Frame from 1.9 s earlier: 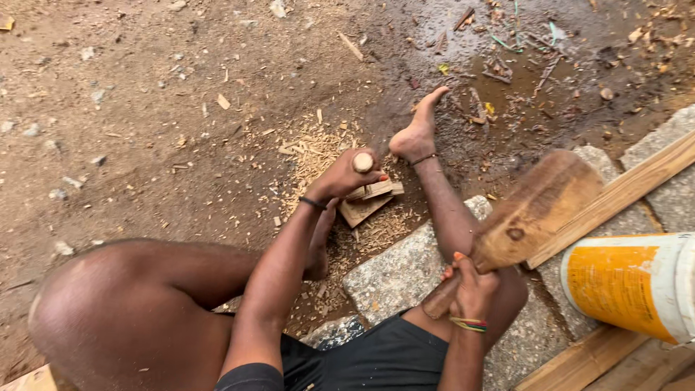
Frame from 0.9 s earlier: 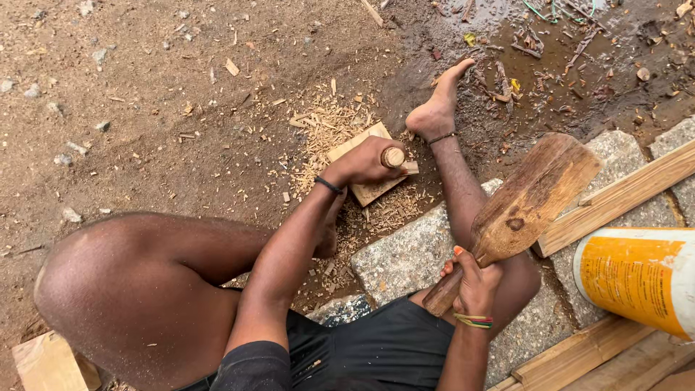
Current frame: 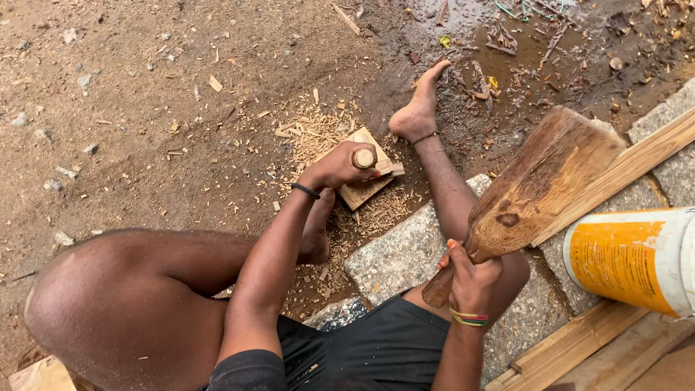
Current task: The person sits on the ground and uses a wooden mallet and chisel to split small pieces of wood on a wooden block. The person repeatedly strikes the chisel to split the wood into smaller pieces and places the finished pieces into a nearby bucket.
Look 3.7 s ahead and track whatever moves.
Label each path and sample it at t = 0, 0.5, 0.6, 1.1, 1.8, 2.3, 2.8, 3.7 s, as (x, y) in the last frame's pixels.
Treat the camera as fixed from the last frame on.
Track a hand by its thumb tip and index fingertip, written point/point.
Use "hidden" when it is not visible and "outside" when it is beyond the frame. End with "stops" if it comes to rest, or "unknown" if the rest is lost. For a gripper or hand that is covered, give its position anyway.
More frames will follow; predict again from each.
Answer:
wooden mallet: (519, 206) (520, 206) (519, 207) (535, 199) (618, 251) (398, 170) (481, 219) (503, 246)
right hand: (452, 242)/(456, 242) (449, 241)/(452, 244) (448, 243)/(449, 244) (455, 240)/(464, 244) (683, 259)/(682, 249) (420, 226)/(445, 207) (446, 267)/(475, 245) (459, 285)/(464, 286)

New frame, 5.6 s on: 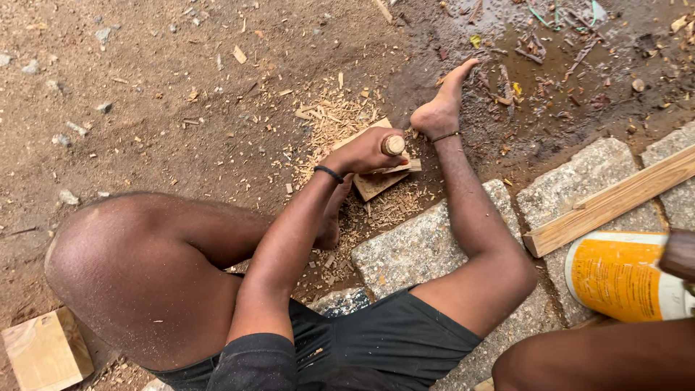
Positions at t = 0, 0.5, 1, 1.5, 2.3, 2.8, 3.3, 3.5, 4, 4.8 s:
wooden mallet: (680, 255) (416, 187) (482, 202) (499, 216) (482, 203) (594, 206) (642, 224) (620, 227) (603, 220) (510, 157)
wood-handled chisel: (393, 146) (383, 138) (373, 131) (381, 138) (376, 135) (380, 133) (385, 140) (390, 142) (388, 140) (381, 140)
left hand: (407, 163)/(396, 154) (400, 170)/(402, 155) (395, 149)/(385, 145) (397, 156)/(386, 149) (392, 154)/(384, 148) (395, 152)/(385, 144) (399, 159)/(390, 150) (401, 159)/(394, 150) (400, 159)/(392, 149) (393, 160)/(384, 151)
right hand: outside (440, 229)/(464, 208) (443, 245)/(446, 241) (448, 250)/(446, 251) (436, 243)/(441, 242) (497, 221)/(503, 223) outside outside/(666, 244) (654, 221)/(637, 214) (466, 217)/(495, 206)

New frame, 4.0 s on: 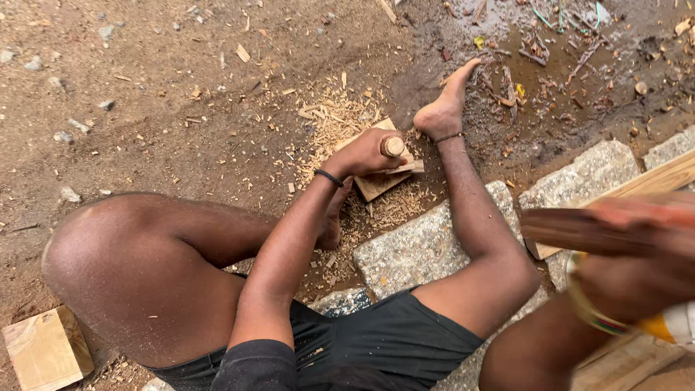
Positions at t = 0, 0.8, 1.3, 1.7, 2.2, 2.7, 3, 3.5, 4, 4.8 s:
wooden mallet: (608, 230) (513, 165) (408, 170) (464, 201) (466, 200) (477, 191) (597, 183) (424, 149) (416, 152) (518, 131)
wood-handled chisel: (393, 147) (386, 147) (388, 141) (389, 136) (391, 145) (391, 141) (393, 142) (378, 139) stops
left hand: (405, 166)/(397, 156) (397, 167)/(389, 157) (386, 176)/(392, 148) (409, 155)/(398, 147) (402, 165)/(394, 155) (399, 166)/(395, 154) (400, 165)/(398, 153) (393, 160)/(399, 135) (391, 167)/(398, 136) (391, 163)/(385, 157)
right hand: (660, 233)/(643, 226) (471, 225)/(500, 214) (421, 227)/(444, 216) (430, 244)/(437, 244) (432, 245)/(437, 243) (435, 241)/(445, 240) (495, 216)/(507, 222) (438, 218)/(470, 195) (434, 220)/(463, 202) (469, 215)/(501, 200)

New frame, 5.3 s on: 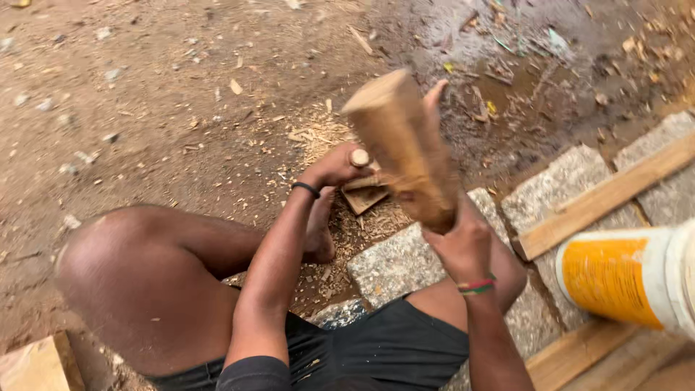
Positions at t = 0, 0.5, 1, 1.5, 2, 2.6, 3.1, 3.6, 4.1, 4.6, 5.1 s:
wooden mallet: (410, 157) (393, 184) (530, 139) (425, 166) (408, 250) (364, 257) stops
wood-handled chisel: (359, 159) (363, 162) (365, 166) (346, 168) (340, 91) (137, 3) (201, 112) (212, 136) (194, 148) (191, 149) (186, 146)
bunch of split wood slats: (366, 181) (366, 181) (366, 181) (366, 181) (366, 181) (366, 181) (357, 153) (369, 168) (369, 168) (369, 168) (355, 167)
small wood piece: hidden hidden hidden hidden (309, 168) (309, 168) (309, 168) (309, 168) (309, 168) (307, 160) (256, 129)
small wood piece: hidden hidden hidden hidden hidden hidden (328, 160) (332, 104) (336, 44) outside outside
left hand: (374, 171)/(372, 154) (376, 176)/(374, 169) (376, 181)/(372, 177) (363, 171)/(357, 164) (356, 98)/(348, 89) (227, 27)/(211, 21) (244, 127)/(238, 120) (244, 151)/(241, 138) (229, 161)/(226, 151) (228, 163)/(224, 150) (225, 161)/(220, 149)
right hand: (426, 225)/(452, 195) (424, 233)/(448, 216) (441, 203)/(458, 195) (417, 217)/(435, 206) (404, 293)/(405, 294) (382, 195)/(391, 182) (353, 176)/(354, 173) (323, 177)/(318, 167) (358, 83)/(367, 77) (309, 176)/(317, 161) (331, 160)/(340, 134)

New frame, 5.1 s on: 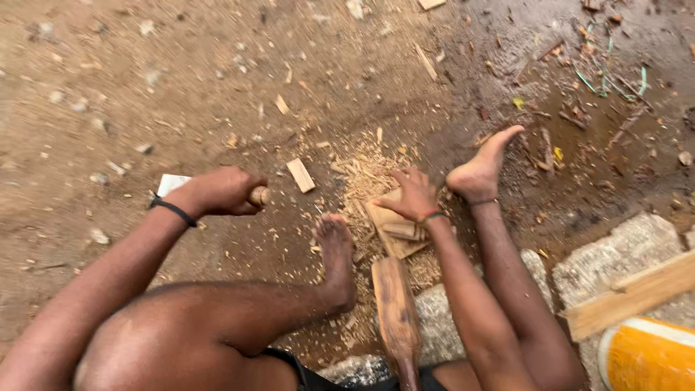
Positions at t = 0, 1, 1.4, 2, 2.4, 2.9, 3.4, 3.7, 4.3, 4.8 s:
wood-handled chisel: (223, 192) (216, 200) (217, 198) (214, 184) (214, 186) (217, 192) (216, 188) (217, 190) (229, 185) (269, 149)
bunch of split wood slats: (404, 226) (327, 169) (304, 176) stops
small wood piece: hidden hidden hidden (435, 238) (446, 233) (503, 108) (491, 77) stops
small wood piece: (411, 202) (411, 202) (411, 202) (411, 202) (411, 202) (411, 202) (383, 229) (378, 239) (328, 149) (328, 149)
small wood piece: hidden (382, 250) (382, 250) (382, 250) (382, 250) (382, 250) (382, 250) (369, 252) (325, 126) (325, 126)
left hand: (262, 211)/(259, 194) (256, 215)/(250, 199) (250, 215)/(254, 191) (258, 201)/(253, 183) (255, 202)/(251, 185) (254, 208)/(251, 190) (256, 205)/(256, 186) (256, 204)/(255, 189) (264, 201)/(278, 178) (281, 176)/(277, 153)
right hand: (377, 206)/(392, 175) (320, 183)/(331, 160) (337, 189)/(362, 154) (438, 241)/(444, 234) (434, 242)/(441, 232) (443, 185)/(464, 177) (374, 238)/(388, 223) (371, 261)/(377, 243) (384, 182)/(390, 176) (628, 354)/(628, 354)

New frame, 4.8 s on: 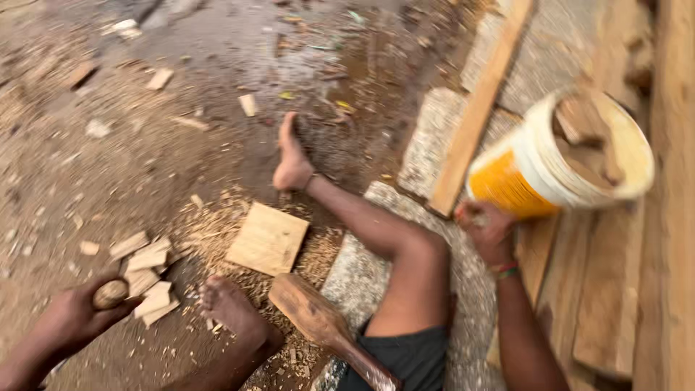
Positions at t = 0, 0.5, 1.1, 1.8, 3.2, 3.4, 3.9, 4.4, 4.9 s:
wood-handled chisel: (109, 294) (88, 291) (93, 288) (89, 283) (119, 259) (121, 257) (126, 274) (121, 278) (91, 280)
thick striped wood block: (579, 119) (579, 119) (579, 119) (579, 119) (478, 121) (337, 158) (272, 223) (270, 236) (273, 236)
left hand: (137, 306)/(123, 291) (137, 279)/(118, 272) (236, 248)/(221, 265) (252, 241)/(224, 248) (151, 266)/(132, 252) (150, 265)/(130, 241) (154, 280)/(141, 269) (146, 280)/(133, 271) (115, 287)/(101, 274)
right hand: (458, 211)/(462, 210) (594, 146)/(600, 148) (566, 179)/(590, 169) (606, 172)/(615, 178) (496, 147)/(506, 137) (358, 170)/(361, 158) (289, 245)/(286, 222) (296, 237)/(281, 223) (311, 242)/(315, 229)

